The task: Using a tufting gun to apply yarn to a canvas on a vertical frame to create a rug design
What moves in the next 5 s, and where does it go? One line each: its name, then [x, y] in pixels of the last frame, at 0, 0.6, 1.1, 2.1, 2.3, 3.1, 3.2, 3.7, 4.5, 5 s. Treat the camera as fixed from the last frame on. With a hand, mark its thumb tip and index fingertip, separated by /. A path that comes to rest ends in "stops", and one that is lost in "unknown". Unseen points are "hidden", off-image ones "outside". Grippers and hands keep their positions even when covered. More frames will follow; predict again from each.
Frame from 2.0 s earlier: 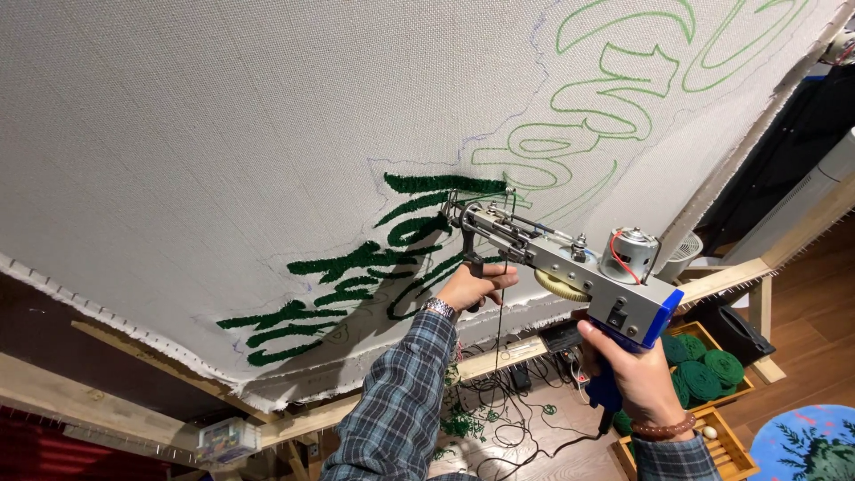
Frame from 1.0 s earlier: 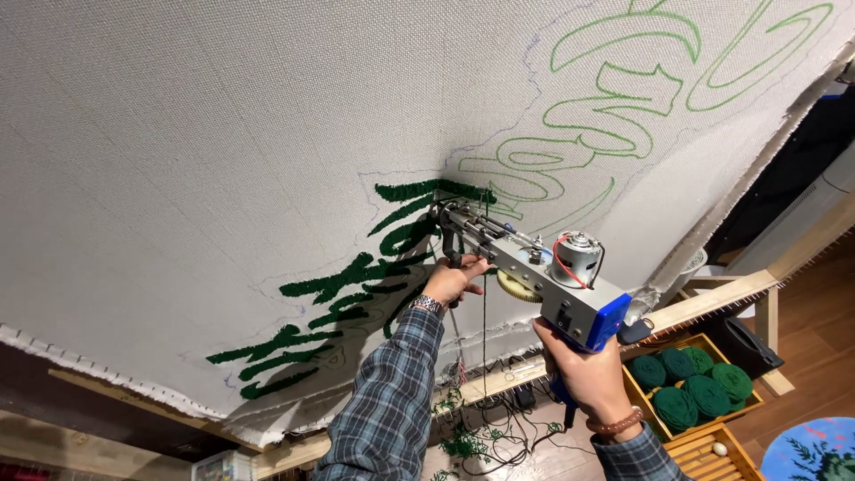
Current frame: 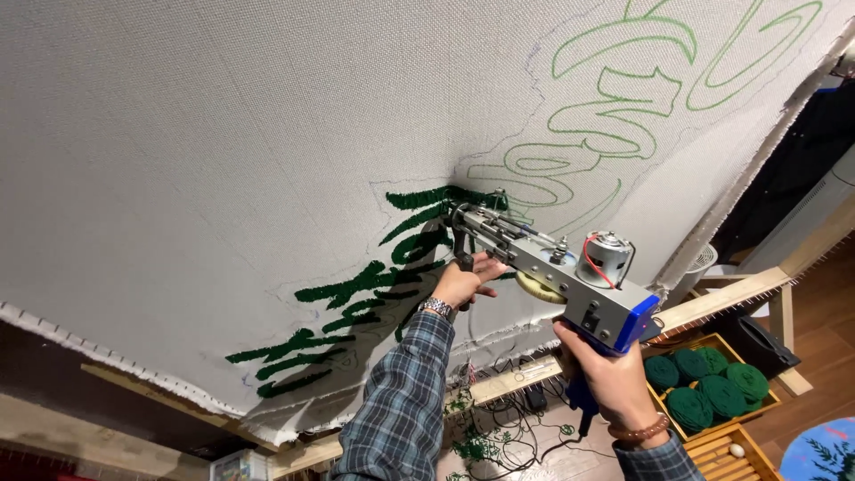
grey and blue tufting gun: [558, 275] [624, 310] [599, 307] [577, 290] [567, 285] [542, 266] [544, 268] [569, 280] [623, 308] [623, 307]
left hand: [503, 267]/[486, 254] [546, 294]/[551, 300] [538, 307]/[527, 291] [519, 290]/[524, 292] [520, 281]/[517, 279] [498, 261]/[496, 258] [500, 262]/[494, 258] [514, 272]/[487, 279] [551, 296]/[553, 302] [550, 299]/[552, 296]
right hand: [560, 329]/[565, 319] [635, 376]/[643, 374] [614, 373]/[626, 382] [590, 345]/[604, 352] [577, 339]/[588, 314] [545, 315]/[552, 294] [547, 318]/[554, 298] [576, 337]/[583, 320] [637, 376]/[646, 381] [639, 374]/[648, 374]

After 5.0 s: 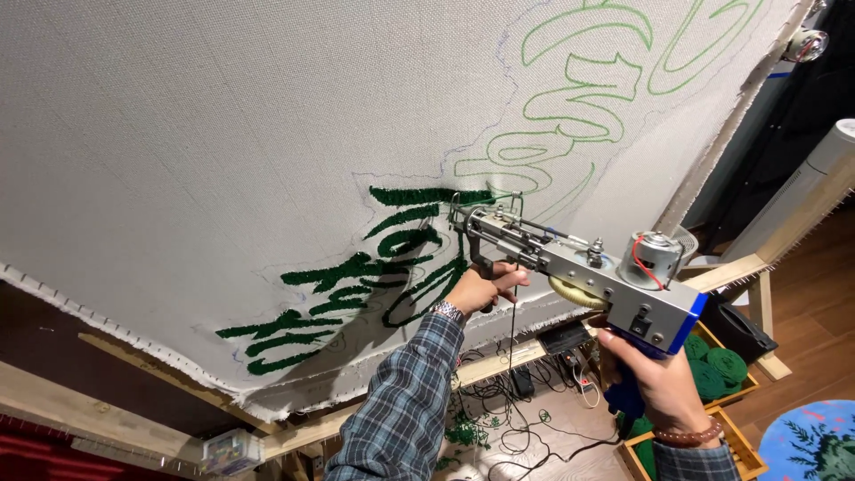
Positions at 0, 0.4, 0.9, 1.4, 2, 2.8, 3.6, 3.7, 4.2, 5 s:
grey and blue tufting gun: [589, 278] [573, 275] [564, 271] [542, 257] [513, 246] [542, 258] [597, 283] [594, 285] [609, 281] [596, 284]
left hand: [523, 273]/[527, 272] [512, 285]/[517, 288] [511, 286]/[513, 284] [502, 263]/[503, 261] [479, 246]/[476, 246] [494, 253]/[476, 237] [532, 275]/[531, 278] [531, 279]/[528, 281] [434, 215]/[450, 222] [435, 227]/[435, 225]
right hand: [601, 337]/[610, 337] [585, 332]/[596, 339] [578, 326]/[589, 335] [551, 310]/[562, 301] [513, 294]/[526, 278] [545, 308]/[553, 296] [606, 343]/[615, 349] [605, 344]/[614, 344] [616, 340]/[628, 338] [607, 345]/[614, 326]

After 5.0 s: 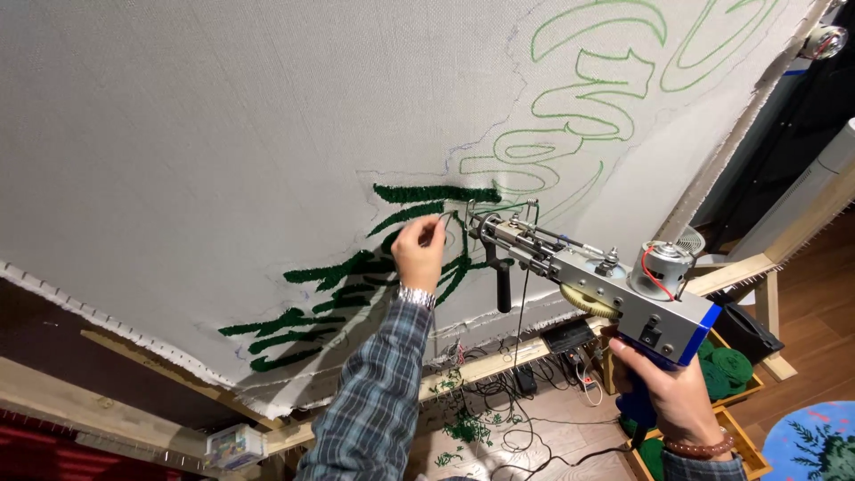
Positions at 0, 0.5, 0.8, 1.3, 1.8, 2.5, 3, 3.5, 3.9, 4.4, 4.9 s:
grey and blue tufting gun: [604, 285] [605, 288] [590, 288] [573, 283] [567, 278] [534, 262] [514, 254] [519, 253] [529, 254] [574, 276] [594, 284]
left hand: [439, 224]/[439, 222] [437, 211]/[431, 209] [469, 253]/[466, 253] [516, 280]/[505, 272] [512, 275]/[502, 269] [495, 258]/[485, 254] [482, 250]/[475, 245] [480, 248]/[478, 242] [489, 249]/[485, 241] [518, 270]/[518, 273] [531, 275]/[530, 285]
right hand: [614, 347]/[622, 328] [614, 350]/[622, 338] [602, 350]/[609, 335] [581, 338]/[592, 343] [574, 332]/[586, 342] [535, 313]/[551, 286] [511, 307]/[542, 275] [514, 301]/[533, 280] [524, 304]/[534, 284] [584, 334]/[589, 332] [605, 343]/[614, 342]

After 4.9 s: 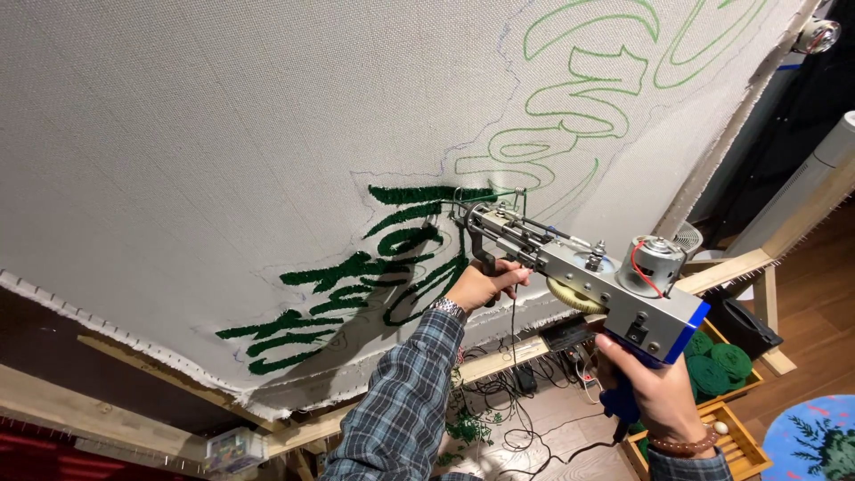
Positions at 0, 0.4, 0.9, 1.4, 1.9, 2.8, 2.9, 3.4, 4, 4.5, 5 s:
grey and blue tufting gun: [589, 283] [593, 283] [609, 286] [591, 284] [575, 277] [534, 258] [523, 253] [519, 248] [523, 250] [544, 259] [599, 278]
left hand: [527, 274]/[525, 284] [526, 276]/[529, 281] [527, 283]/[517, 293] [522, 289]/[520, 296] [514, 294]/[516, 288] [497, 256]/[492, 254] [490, 251]/[487, 250] [481, 243]/[478, 235] [479, 239]/[480, 237] [496, 253]/[485, 256] [529, 268]/[530, 270]
right hand: [600, 342]/[610, 341] [608, 346]/[615, 328] [619, 346]/[630, 340] [602, 343]/[610, 347] [586, 333]/[599, 335] [536, 309]/[550, 284] [524, 304]/[541, 281] [512, 298]/[532, 273] [513, 299]/[525, 279] [542, 313]/[557, 285] [608, 337]/[620, 330]

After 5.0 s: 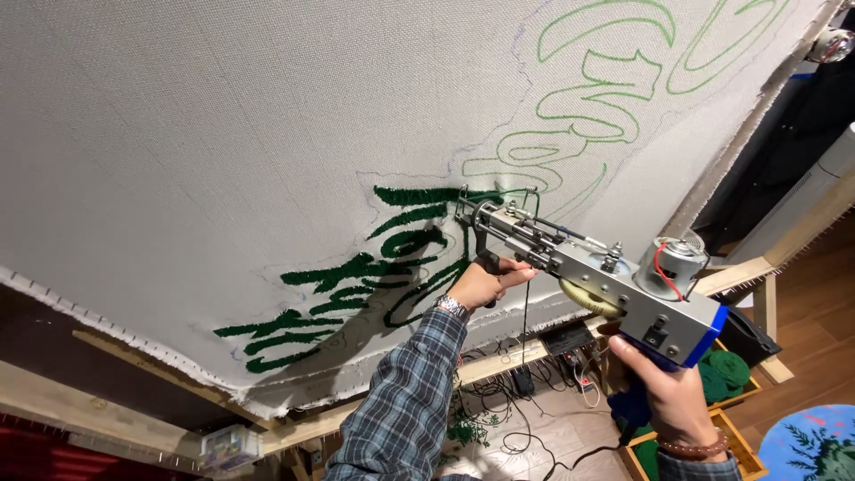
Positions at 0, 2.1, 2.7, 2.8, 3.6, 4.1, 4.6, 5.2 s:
grey and blue tufting gun: [605, 285] [376, 353] [412, 351] [424, 349] [511, 301] [558, 311] [571, 305] [640, 303]
green yarn strand: [525, 322] [689, 316] [736, 327] [752, 319] [580, 292] [431, 268] stops
left hand: [533, 272]/[534, 275] [334, 357]/[328, 368] [373, 364]/[366, 385] [391, 369]/[386, 389] [443, 315]/[440, 313] [469, 315]/[468, 316] [482, 315]/[487, 306] [439, 205]/[448, 209]
right hand: [613, 345]/[625, 338] [720, 233]/[674, 238] [710, 274]/[695, 293] [711, 274]/[695, 290] [566, 370]/[555, 325] [566, 357]/[570, 364] [586, 359]/[602, 356] [646, 360]/[653, 349]

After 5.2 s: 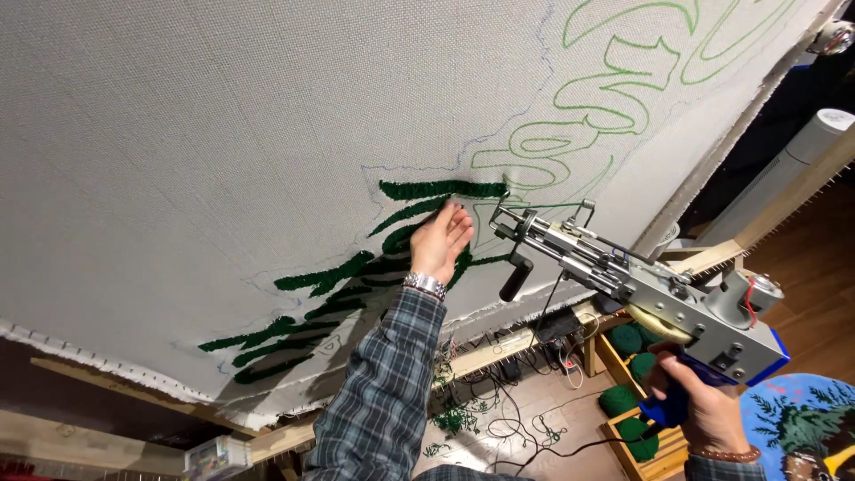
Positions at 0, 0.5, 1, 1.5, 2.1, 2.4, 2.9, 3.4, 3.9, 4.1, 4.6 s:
grey and blue tufting gun: [657, 301] [658, 299] [642, 298] [636, 299] [603, 295] [594, 295] [586, 288] [560, 269] [534, 271] [533, 272] [556, 286]
left hand: [450, 204]/[458, 208] [474, 262]/[464, 255] [449, 206]/[446, 201] [452, 232]/[446, 234] [526, 286]/[521, 277] [523, 287]/[521, 283] [520, 284]/[517, 281] [507, 264]/[503, 262] [486, 257]/[482, 259] [486, 258]/[482, 257] [506, 279]/[499, 277]
right hand: [665, 358]/[671, 346] [668, 354]/[662, 346] [653, 353]/[659, 343] [647, 351]/[652, 348] [609, 349]/[622, 351] [604, 351]/[612, 350] [598, 342]/[610, 345] [567, 321]/[576, 308] [534, 325]/[542, 308] [534, 325]/[552, 309] [564, 347]/[584, 325]

